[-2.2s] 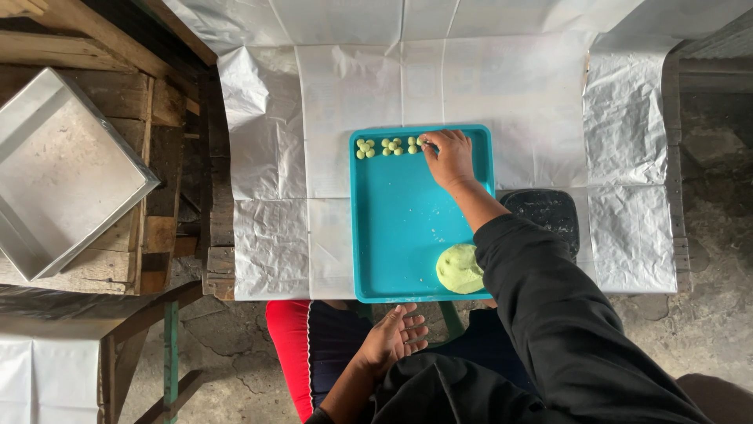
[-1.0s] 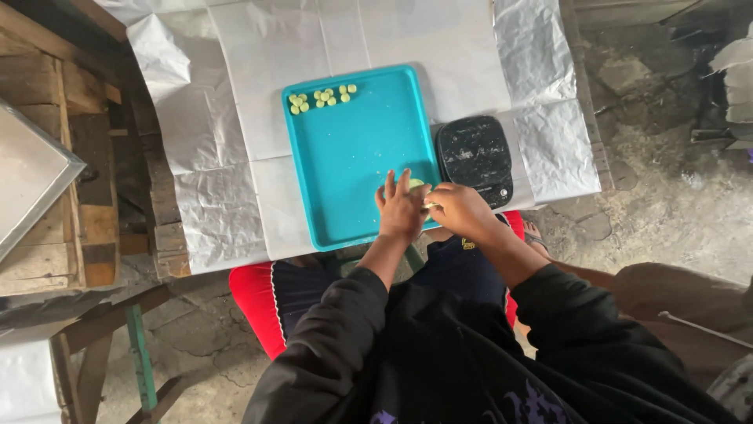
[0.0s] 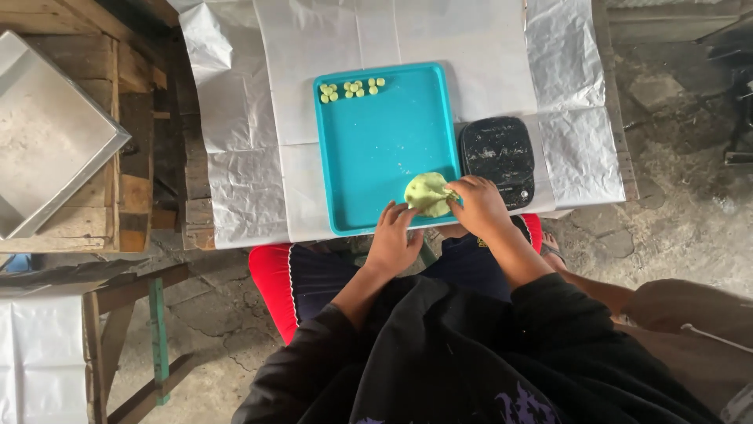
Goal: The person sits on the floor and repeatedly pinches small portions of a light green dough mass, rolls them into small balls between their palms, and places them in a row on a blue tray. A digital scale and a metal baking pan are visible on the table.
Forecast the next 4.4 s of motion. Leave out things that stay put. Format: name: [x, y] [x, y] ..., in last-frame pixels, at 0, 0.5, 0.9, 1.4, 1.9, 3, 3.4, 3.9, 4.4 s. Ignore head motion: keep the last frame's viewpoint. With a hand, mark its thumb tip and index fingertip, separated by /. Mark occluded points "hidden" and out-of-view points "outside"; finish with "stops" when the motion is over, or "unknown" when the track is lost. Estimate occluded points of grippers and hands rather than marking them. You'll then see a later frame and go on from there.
small green dough ball: [453, 194] [473, 183] [396, 219] hidden hidden hidden hidden hidden hidden
left hand: [420, 229]/[419, 210] [439, 230]/[433, 196] [375, 214]/[396, 201] [405, 242]/[414, 242] [325, 251]/[354, 203] [338, 285]/[362, 226] [316, 268]/[340, 204] [329, 235]/[371, 188] [333, 226]/[376, 191]
right hand: [452, 201]/[446, 186] [470, 192]/[466, 183] [396, 260]/[394, 212] [420, 211]/[411, 181] [372, 402]/[333, 309] [395, 411]/[349, 300] [370, 375]/[382, 266] [354, 339]/[354, 248] [345, 297]/[346, 226]

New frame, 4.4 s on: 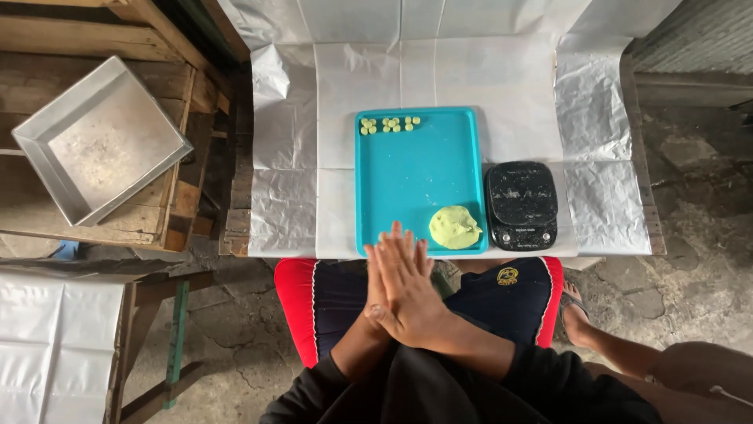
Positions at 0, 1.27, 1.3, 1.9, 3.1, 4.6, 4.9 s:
small green dough ball: hidden hidden hidden hidden [401, 262] [415, 124] [415, 123]
left hand: [361, 244]/[403, 217] [379, 270]/[389, 206] [380, 257]/[392, 196] [361, 235]/[405, 216] [359, 210]/[439, 197] [391, 263]/[406, 266] [390, 262]/[405, 266]
right hand: [366, 309]/[374, 244] [388, 257]/[406, 195] [389, 262]/[406, 200] [387, 278]/[410, 221] [388, 289]/[392, 234] [414, 133]/[420, 126] [414, 134]/[421, 122]

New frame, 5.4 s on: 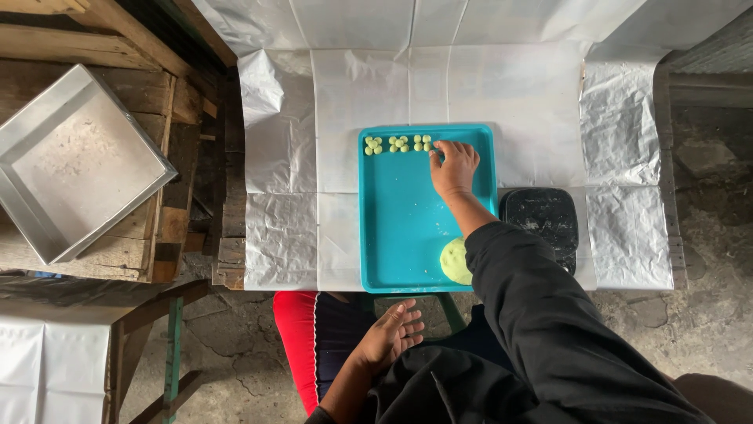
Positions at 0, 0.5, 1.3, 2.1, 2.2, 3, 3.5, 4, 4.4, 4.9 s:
small green dough ball: hidden hidden [488, 270] [501, 255] [465, 289] hidden hidden hidden hidden hidden
left hand: [401, 305]/[414, 302] [436, 321]/[440, 305] [477, 267]/[481, 250] [460, 287]/[456, 298] [444, 284]/[474, 275] [435, 299]/[442, 267] [420, 315]/[462, 282] [406, 374]/[464, 321] [396, 355]/[442, 306] [395, 342]/[434, 298]
right hand: [431, 152]/[435, 144] [480, 249]/[478, 240] [495, 276]/[489, 269] [501, 266]/[497, 245] [471, 314]/[477, 296] [442, 354]/[444, 322] [425, 376]/[439, 303] outside/[474, 343] outside/[439, 416] outside/[450, 351]

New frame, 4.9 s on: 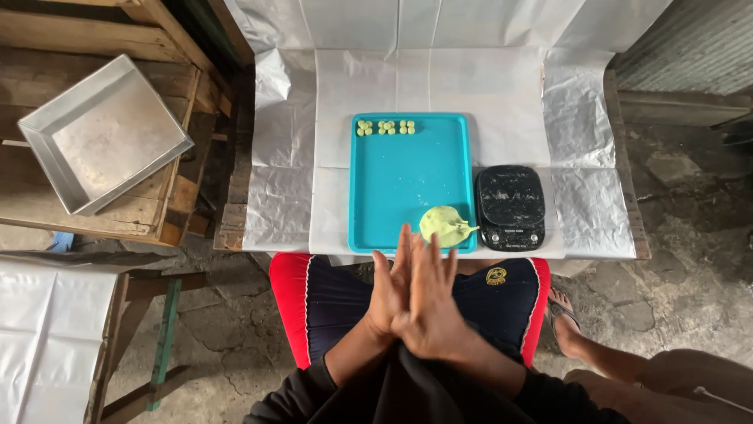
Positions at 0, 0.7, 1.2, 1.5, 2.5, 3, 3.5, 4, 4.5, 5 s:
small green dough ball: hidden hidden hidden hidden hidden [400, 255] [410, 178] [409, 128] stops
left hand: [373, 255]/[409, 225] [380, 245]/[416, 224] [368, 334]/[376, 259] [364, 245]/[417, 227] [365, 205]/[426, 193] [363, 207]/[429, 199] [383, 242]/[410, 247] [394, 266]/[406, 269] stops
right hand: [390, 319]/[417, 247] [386, 302]/[405, 228] [381, 284]/[403, 218] [360, 331]/[373, 250] [366, 304]/[379, 230] [403, 265]/[400, 239] [410, 184]/[410, 175] [408, 131]/[412, 122] [407, 132]/[414, 115] [408, 139]/[418, 116]

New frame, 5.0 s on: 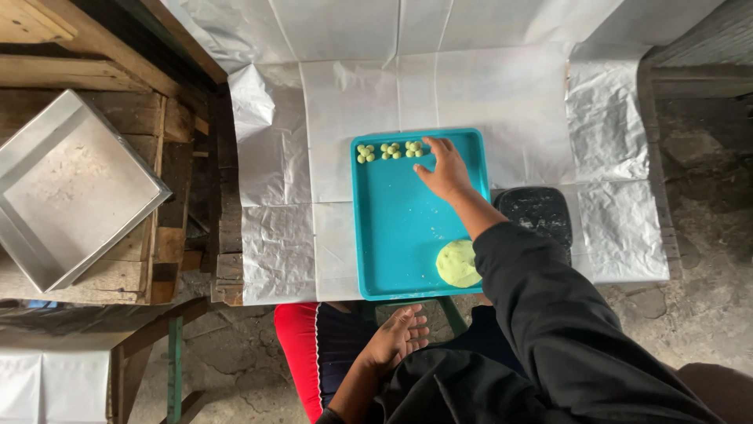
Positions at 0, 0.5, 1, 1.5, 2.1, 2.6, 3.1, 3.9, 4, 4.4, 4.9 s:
small green dough ball: hidden hidden hidden [481, 273] [525, 241] [492, 271] [521, 251] [433, 337] [435, 342] [415, 332] [416, 324]
left hand: [409, 310]/[419, 307] [459, 323]/[452, 300] [480, 285]/[479, 246] [473, 273]/[476, 253] [453, 307]/[450, 279] [470, 304]/[470, 264] [464, 311]/[460, 279] [430, 335]/[436, 308] [438, 340]/[437, 308] [424, 330]/[430, 320] [413, 324]/[417, 310]
right hand: [415, 164]/[424, 136] [475, 282]/[476, 258] [478, 266]/[480, 255] [488, 279]/[485, 271] [533, 250]/[523, 230] [492, 275]/[488, 264] [511, 262]/[530, 235] [448, 349]/[443, 331] [440, 353]/[436, 339] [461, 300]/[460, 300] [474, 273]/[475, 256]

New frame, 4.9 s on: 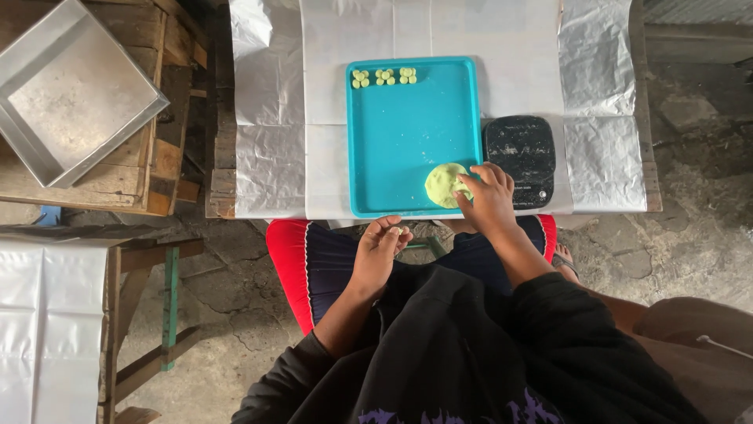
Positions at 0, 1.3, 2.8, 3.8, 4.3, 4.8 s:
small green dough ball: [398, 231] hidden hidden hidden [403, 259] [408, 249]
left hand: [394, 229]/[399, 220] [432, 262]/[406, 201] [358, 210]/[415, 182] [339, 205]/[396, 175] [369, 193]/[434, 182] [371, 198]/[435, 189]
right hand: [458, 194]/[460, 178] [420, 259]/[411, 254] [384, 272]/[405, 184] [362, 327]/[353, 241] [376, 283]/[382, 198] [358, 289]/[356, 207]

